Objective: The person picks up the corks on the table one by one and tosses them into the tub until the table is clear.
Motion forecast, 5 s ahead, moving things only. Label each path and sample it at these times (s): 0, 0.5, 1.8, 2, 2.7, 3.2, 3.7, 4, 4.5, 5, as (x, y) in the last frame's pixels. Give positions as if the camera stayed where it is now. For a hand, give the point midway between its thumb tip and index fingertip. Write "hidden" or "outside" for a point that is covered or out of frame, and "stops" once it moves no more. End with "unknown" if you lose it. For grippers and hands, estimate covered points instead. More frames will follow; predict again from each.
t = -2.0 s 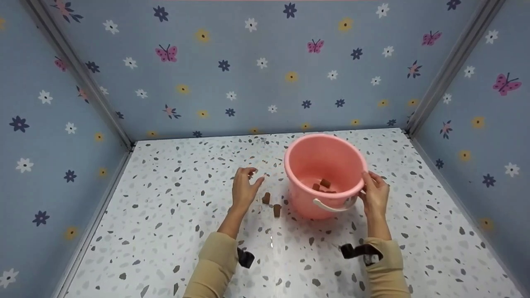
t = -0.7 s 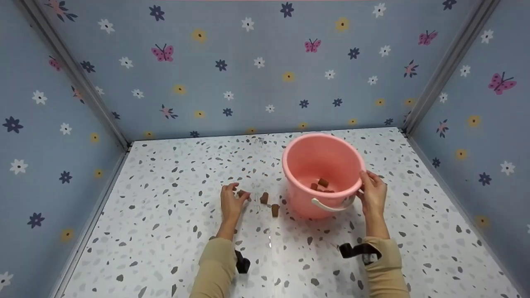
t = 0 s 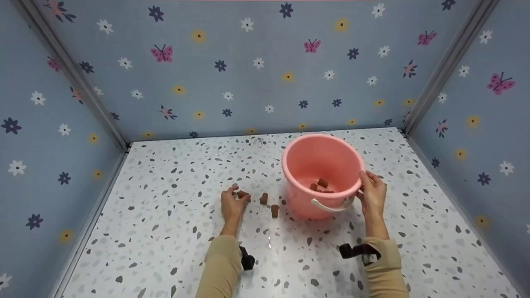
brown cork: (242, 195) (242, 194) (243, 191) (243, 188) (254, 178) (267, 171) (284, 167) (295, 165) (307, 165) hidden
left hand: (238, 188) (239, 190) (239, 186) (240, 183) (251, 172) (264, 165) (281, 161) (294, 159) (305, 159) (310, 157)

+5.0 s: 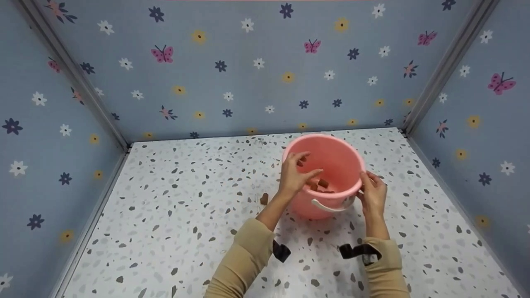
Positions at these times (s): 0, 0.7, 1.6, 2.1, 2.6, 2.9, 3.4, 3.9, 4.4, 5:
left hand: (310, 157) (296, 155) (273, 171) (270, 185) (268, 198) (268, 203) stops

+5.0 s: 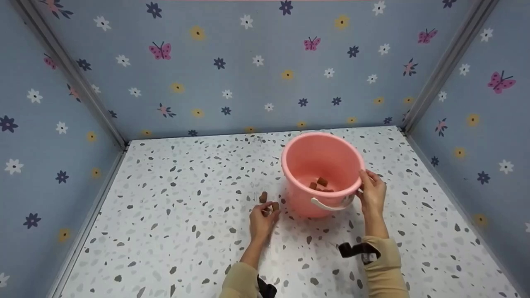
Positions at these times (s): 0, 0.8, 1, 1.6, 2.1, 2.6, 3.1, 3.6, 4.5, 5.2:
brown cork: (276, 207) (274, 190) (275, 188) (288, 178) (300, 169) (305, 160) hidden hidden hidden hidden
left hand: (270, 202) (269, 186) (270, 183) (283, 173) (296, 165) (301, 156) (301, 152) (292, 150) (268, 161) (260, 178)

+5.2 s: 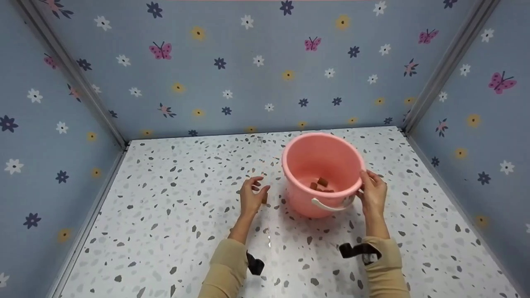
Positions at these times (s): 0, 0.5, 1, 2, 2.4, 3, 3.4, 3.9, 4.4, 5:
brown cork: (264, 198) (264, 198) (264, 198) (263, 195) (262, 187) (265, 171) (270, 162) (287, 157) (303, 159) hidden
left hand: (260, 178) (258, 187) (260, 191) (259, 190) (257, 181) (261, 165) (267, 157) (285, 153) (301, 156) (303, 153)

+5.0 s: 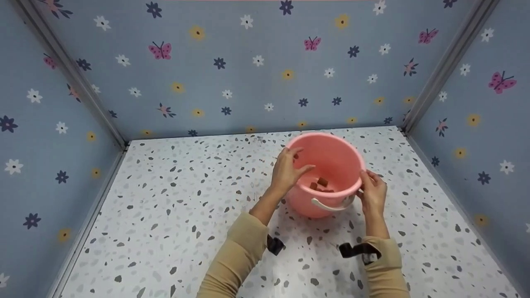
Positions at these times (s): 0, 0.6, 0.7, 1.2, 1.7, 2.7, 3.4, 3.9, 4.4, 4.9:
left hand: (302, 153) (290, 150) (287, 151) (272, 154) (251, 151) (222, 146) unknown
right hand: (357, 167) (356, 166) (355, 165) (356, 166) (357, 164) (337, 133) (321, 140) (321, 142) unknown

